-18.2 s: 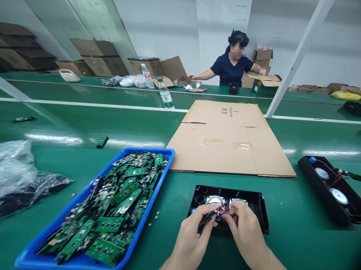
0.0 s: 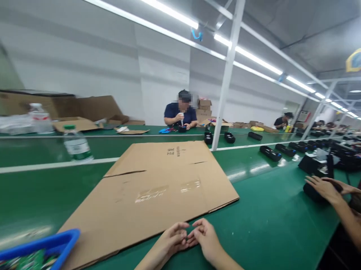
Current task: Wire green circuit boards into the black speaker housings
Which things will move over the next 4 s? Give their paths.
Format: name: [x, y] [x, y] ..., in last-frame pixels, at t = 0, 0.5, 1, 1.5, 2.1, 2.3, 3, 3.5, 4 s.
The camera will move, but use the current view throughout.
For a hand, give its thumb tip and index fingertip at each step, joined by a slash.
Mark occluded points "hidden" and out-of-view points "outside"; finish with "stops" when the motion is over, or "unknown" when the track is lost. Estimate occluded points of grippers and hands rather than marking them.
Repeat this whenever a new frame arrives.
black speaker housing with two drivers: hidden hidden hidden hidden [179, 158] [179, 158] [172, 164] [159, 210] [168, 201]
left hand: [190, 233]/[190, 226] [188, 226]/[190, 227] [189, 234]/[187, 236] [193, 244]/[185, 244] [169, 214]/[174, 223] [175, 214]/[176, 224] [170, 213]/[172, 215] [153, 217]/[154, 209] [160, 202]/[162, 199]
right hand: [193, 230]/[192, 228] [190, 247]/[190, 213] [189, 249]/[188, 216] [189, 252]/[188, 218] [200, 225]/[201, 244] [193, 235]/[191, 240] [170, 184]/[174, 179] [204, 196]/[201, 188] [205, 208]/[207, 192]

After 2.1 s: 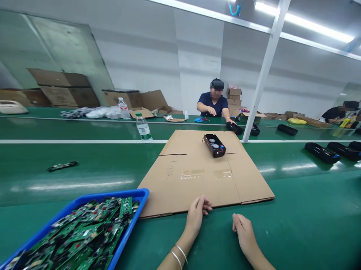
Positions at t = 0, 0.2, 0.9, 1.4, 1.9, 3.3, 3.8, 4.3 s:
black speaker housing with two drivers: [214, 145] [214, 145] [210, 151] [205, 190] [210, 183] outside stops
left hand: [206, 194]/[210, 203] [210, 195]/[211, 205] [206, 193]/[208, 196] [194, 194]/[195, 187] [199, 182]/[201, 180] [102, 233]/[103, 228] [83, 258]/[89, 247] [78, 264]/[80, 256]
right hand: [234, 212]/[234, 229] [227, 219]/[224, 222] [206, 168]/[209, 164] [237, 186]/[234, 177] [236, 197]/[238, 182] unknown

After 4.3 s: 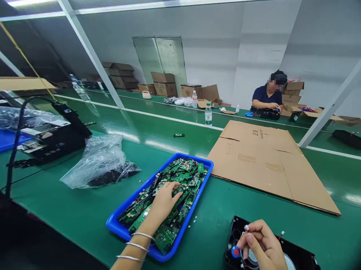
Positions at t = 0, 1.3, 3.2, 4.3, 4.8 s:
green circuit board: hidden [214, 249] hidden hidden [256, 266]
left hand: [180, 191]/[180, 187] [220, 262]/[223, 246] unknown
right hand: [248, 231]/[244, 233] [235, 247]/[228, 249] [275, 254]/[268, 258] outside [275, 269]/outside

